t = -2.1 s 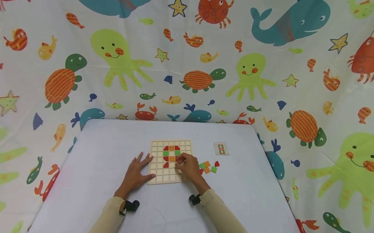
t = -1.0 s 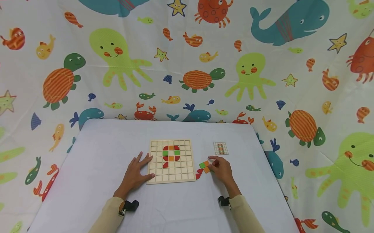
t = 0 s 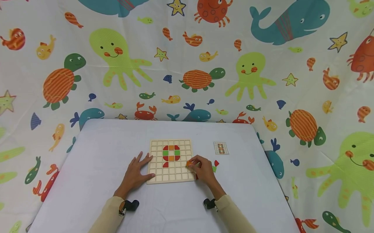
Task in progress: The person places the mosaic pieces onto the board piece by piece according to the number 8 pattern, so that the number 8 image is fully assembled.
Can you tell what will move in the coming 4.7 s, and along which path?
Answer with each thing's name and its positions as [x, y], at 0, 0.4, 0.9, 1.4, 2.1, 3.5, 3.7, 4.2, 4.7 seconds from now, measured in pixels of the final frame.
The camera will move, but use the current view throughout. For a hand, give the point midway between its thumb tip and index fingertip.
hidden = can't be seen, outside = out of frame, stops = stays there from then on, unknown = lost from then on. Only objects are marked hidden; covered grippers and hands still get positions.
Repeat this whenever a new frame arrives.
orange square tile: [189, 164] [174, 164] stops
red quarter-circle tile: [216, 163] [216, 163] [216, 163] [216, 163] [217, 162] [179, 163] stops
right hand: [186, 164] [171, 164] [168, 164] [183, 161] [212, 163] [175, 163] [174, 163] [174, 164] [189, 161]

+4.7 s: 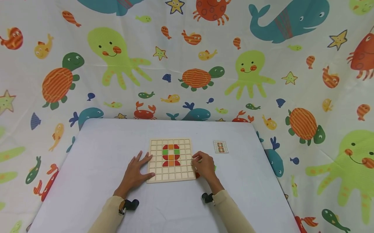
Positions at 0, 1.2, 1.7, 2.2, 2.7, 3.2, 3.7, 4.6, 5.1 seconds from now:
green square tile: hidden [192, 163] [169, 170] [166, 169] stops
green square tile: [215, 168] [215, 168] [215, 168] [215, 168] [215, 168] [214, 167] [214, 167] [193, 166] [178, 168]
right hand: [189, 160] [189, 163] [166, 170] [161, 169] [168, 168] [193, 164] [210, 168] [191, 167] [175, 169]

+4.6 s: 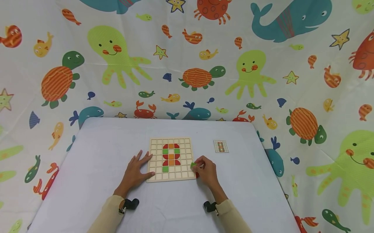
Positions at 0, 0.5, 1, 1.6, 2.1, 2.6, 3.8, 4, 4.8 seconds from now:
green square tile: [193, 165] [179, 168] stops
red quarter-circle tile: [200, 169] [200, 169] [200, 169] [200, 169] [200, 170] [202, 168] [174, 167] [170, 170] [166, 175]
right hand: [191, 166] [175, 168] [175, 169] [196, 164] [197, 172] [199, 170] [169, 169] [167, 172] [161, 175]

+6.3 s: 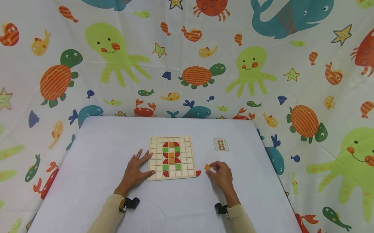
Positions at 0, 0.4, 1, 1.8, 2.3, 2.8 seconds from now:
orange square tile: [207, 167] [205, 167] [183, 170] [172, 174] stops
right hand: [205, 170] [203, 167] [179, 169] [170, 172] [191, 170] [195, 174]

